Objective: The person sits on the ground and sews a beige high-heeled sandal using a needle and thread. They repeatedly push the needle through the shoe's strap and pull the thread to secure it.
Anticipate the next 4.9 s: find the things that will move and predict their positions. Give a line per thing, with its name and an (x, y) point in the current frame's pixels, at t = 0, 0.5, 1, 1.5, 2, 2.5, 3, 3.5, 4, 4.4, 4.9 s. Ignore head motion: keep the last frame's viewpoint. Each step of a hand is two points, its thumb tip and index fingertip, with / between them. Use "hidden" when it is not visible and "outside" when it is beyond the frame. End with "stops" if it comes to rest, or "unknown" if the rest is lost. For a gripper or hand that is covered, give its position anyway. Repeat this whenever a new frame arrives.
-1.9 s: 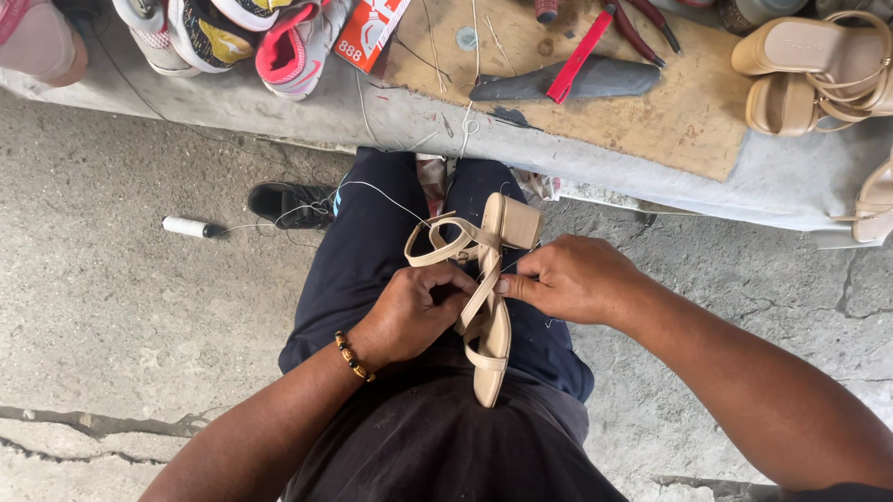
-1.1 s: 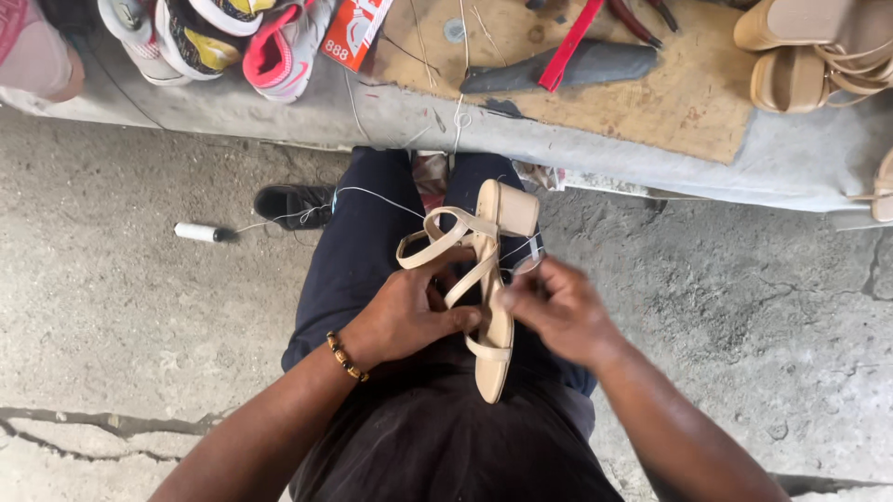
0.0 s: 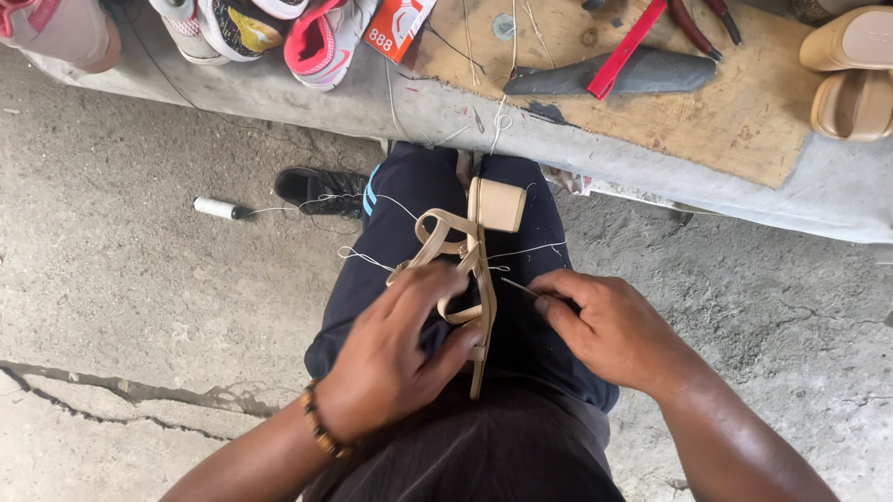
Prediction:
beige high-heeled sandal: (479, 275) (512, 279) (505, 283) (490, 276) (489, 277) (482, 274) (484, 275) (483, 273) (482, 275) (485, 277) (468, 274)
sewing awl needle: (532, 291) (570, 301) (541, 314) (541, 289) (525, 286) (519, 285) (520, 274) (522, 284) (710, 322) (527, 286) (502, 278)
white thread: (371, 261) (396, 192) (396, 192) (528, 257) (531, 253) (527, 252) (532, 252) (532, 255) (611, 258) (542, 254) (425, 277)
left hand: (476, 333)/(464, 285) (488, 280)/(510, 241) (516, 302)/(501, 243) (490, 286)/(490, 252) (513, 312)/(491, 238) (503, 311)/(485, 240) (496, 308)/(479, 237) (496, 308)/(479, 240) (489, 309)/(486, 254) (464, 277)/(477, 258) (418, 302)/(403, 289)
right hand: (539, 305)/(527, 294) (515, 341)/(509, 272) (484, 358)/(516, 280) (551, 300)/(538, 282) (536, 294)/(522, 282) (527, 294)/(511, 283) (529, 278)/(512, 266) (534, 287)/(515, 274) (772, 291)/(744, 267) (494, 306)/(504, 252) (464, 290)/(500, 299)

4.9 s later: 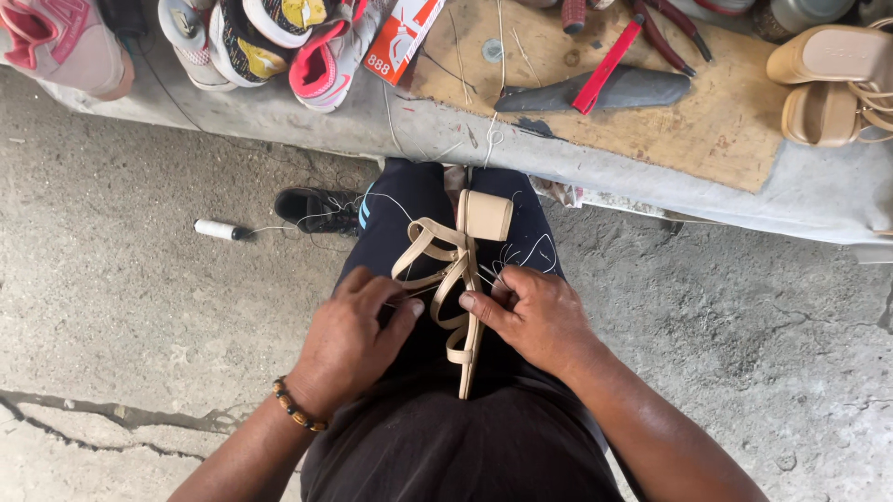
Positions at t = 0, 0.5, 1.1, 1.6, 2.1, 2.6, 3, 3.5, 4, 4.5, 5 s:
beige high-heeled sandal: (467, 283) (464, 284) (464, 285) (486, 295) (494, 298) (494, 298) (489, 295) (487, 289) (487, 287) (485, 291) (491, 295)
sewing awl needle: (501, 286) (492, 282) (556, 267) (553, 292) (550, 319) (600, 306) (651, 156) (676, 79) (654, 109) (587, 301) (565, 322)
white thread: (427, 286) (409, 283) (511, 261) (546, 270) (562, 294) (552, 258) (550, 231) (567, 194) (562, 215) (556, 247) (530, 260)
left hand: (420, 310)/(405, 298) (372, 281)/(348, 305) (472, 316)/(448, 249) (478, 332)/(463, 260) (503, 309)/(482, 291) (494, 309)/(480, 311) (489, 309)/(476, 316) (485, 304)/(476, 309) (488, 305)/(471, 312) (502, 326)/(484, 299) (498, 331)/(491, 311)
right hand: (464, 298)/(499, 307) (463, 302)/(505, 308) (548, 287)/(535, 263) (545, 318)/(537, 280) (545, 334)/(538, 303) (590, 320)/(596, 299) (637, 168)/(652, 146) (646, 100)/(686, 59) (631, 137)/(666, 91) (593, 313)/(583, 313) (573, 346)/(556, 313)

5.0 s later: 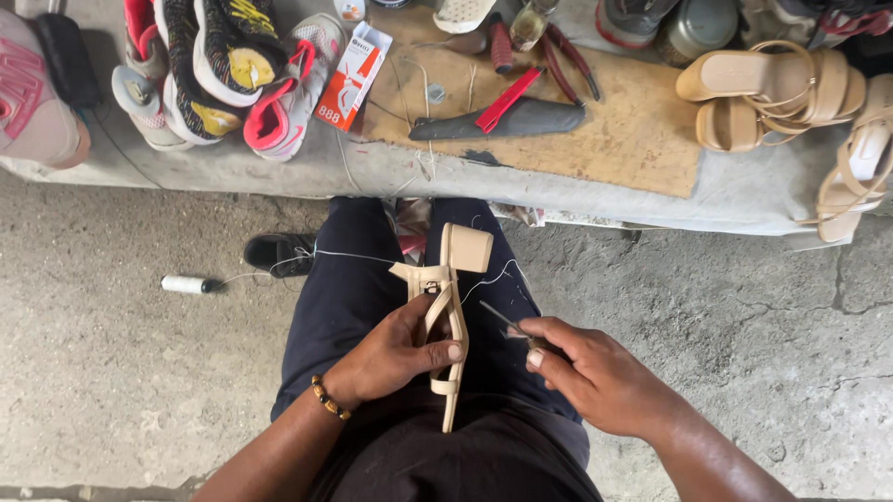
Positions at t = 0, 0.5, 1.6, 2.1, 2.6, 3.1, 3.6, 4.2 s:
sewing awl needle: (523, 333) (492, 337) (489, 332) (495, 328) (486, 329) (480, 326) (479, 326) (501, 312)
left hand: (460, 349)/(453, 331) (446, 358)/(441, 333) (447, 342)/(443, 327) (465, 349)/(432, 319) (470, 356)/(431, 326) (470, 351)/(443, 326) (470, 355)/(433, 330) (446, 294)/(450, 310)
right hand: (532, 355)/(515, 326) (506, 357)/(480, 324) (513, 351)/(480, 322) (537, 348)/(495, 324) (528, 347)/(485, 324) (521, 345)/(476, 317) (518, 345)/(475, 323) (523, 320)/(487, 310)

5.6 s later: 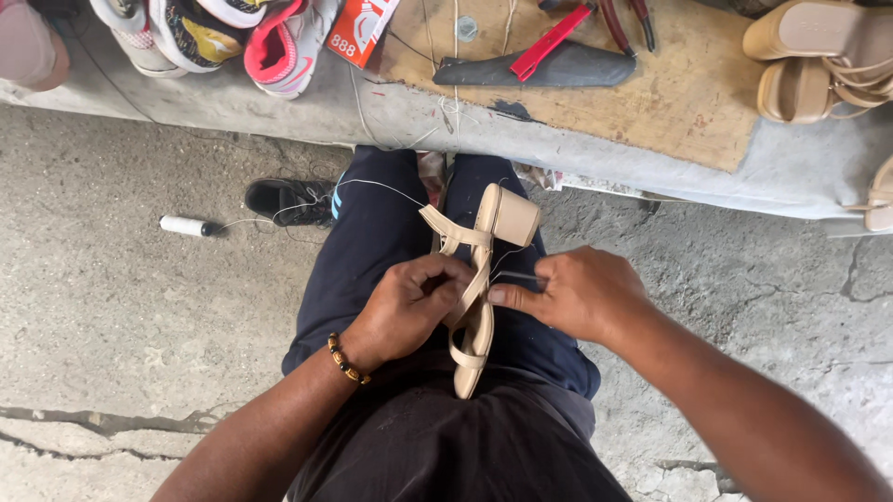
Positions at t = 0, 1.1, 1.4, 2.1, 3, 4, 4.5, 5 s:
beige high-heeled sandal: (477, 282) (463, 275) stops
sewing awl needle: (527, 278) (503, 281) (515, 282) (643, 309) (490, 271) (573, 251) (514, 311) (508, 317)
white thread: (386, 187) (510, 248) (510, 244) (569, 236) (515, 245) (511, 293) (530, 238) (530, 238)
left hand: (460, 282)/(473, 277) (480, 326)/(454, 252) (482, 324)/(455, 250) (464, 318)/(449, 250) (435, 290)/(439, 282) (481, 329)/(447, 290) (469, 334)/(457, 304) (464, 332)/(449, 301)
right hand: (492, 294)/(555, 312) (511, 286)/(492, 276) (526, 286)/(515, 278) (667, 277)/(631, 283) (456, 298)/(491, 290) (553, 260)/(540, 241) (526, 336)/(502, 295) (518, 336)/(495, 303)

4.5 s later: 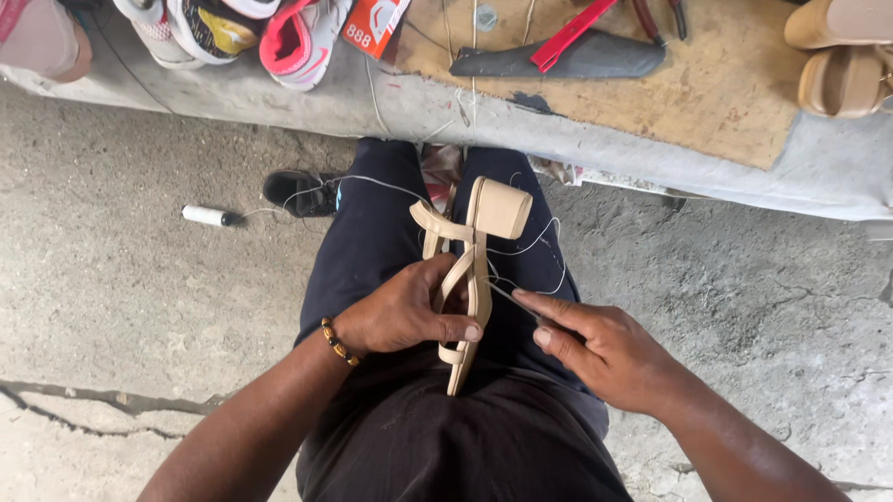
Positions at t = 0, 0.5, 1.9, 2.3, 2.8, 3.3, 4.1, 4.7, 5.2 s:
beige high-heeled sandal: (474, 275) (471, 273) (481, 276) (480, 274) (486, 259) (502, 284) stops
sewing awl needle: (527, 310) (521, 316) (513, 304) (508, 301) (520, 292) (542, 289) stops
white thread: (547, 237) (547, 237) (547, 237) (547, 237) (547, 237) (406, 164) stops
left hand: (480, 333)/(469, 302) (476, 331)/(461, 298) (493, 330)/(456, 295) (491, 326)/(453, 294) (497, 314)/(464, 284) (480, 297)/(485, 285) (490, 297)/(493, 288) (488, 293)/(486, 289) (471, 308)/(467, 303)
right hand: (539, 337)/(515, 293) (532, 336)/(508, 302) (556, 324)/(509, 295) (550, 323)/(503, 295) (556, 314)/(512, 289) (554, 293)/(524, 284) stops

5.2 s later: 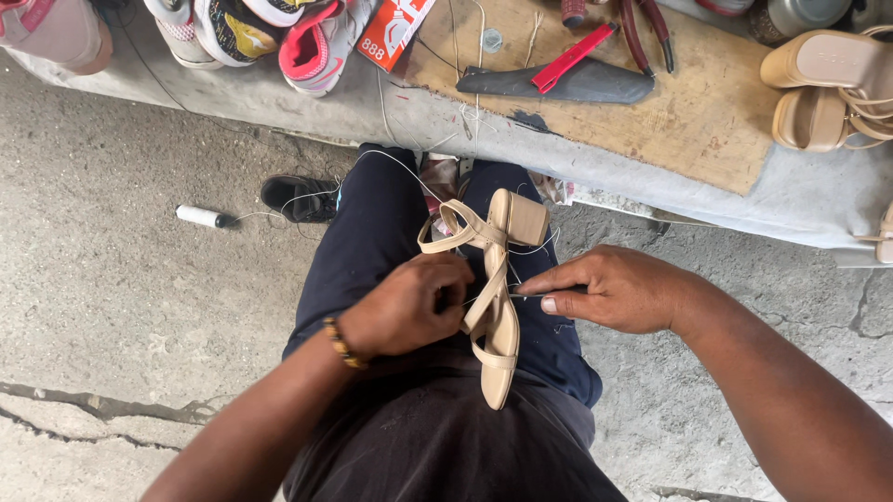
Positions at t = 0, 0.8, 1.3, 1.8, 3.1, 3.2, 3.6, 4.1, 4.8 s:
sewing awl needle: (533, 294) (531, 285) (525, 285) (522, 286) (512, 294) stops
white thread: (410, 170) (413, 171) (448, 286) (415, 169) (424, 174) (423, 175) (421, 169) (426, 174) (454, 290)
left hand: (466, 310)/(462, 305) (473, 309)/(479, 290) (407, 297)/(409, 288) (471, 312)/(489, 289) (469, 305)/(487, 295) (464, 307)/(481, 300) (453, 270)/(466, 261) (480, 295)/(484, 299) (440, 299)/(439, 290)
right hand: (548, 298)/(518, 289) (527, 289)/(538, 315) (515, 299)/(535, 316) (509, 298)/(529, 313) (506, 304)/(528, 305) (505, 303)/(528, 304) (505, 302)/(524, 308) stops

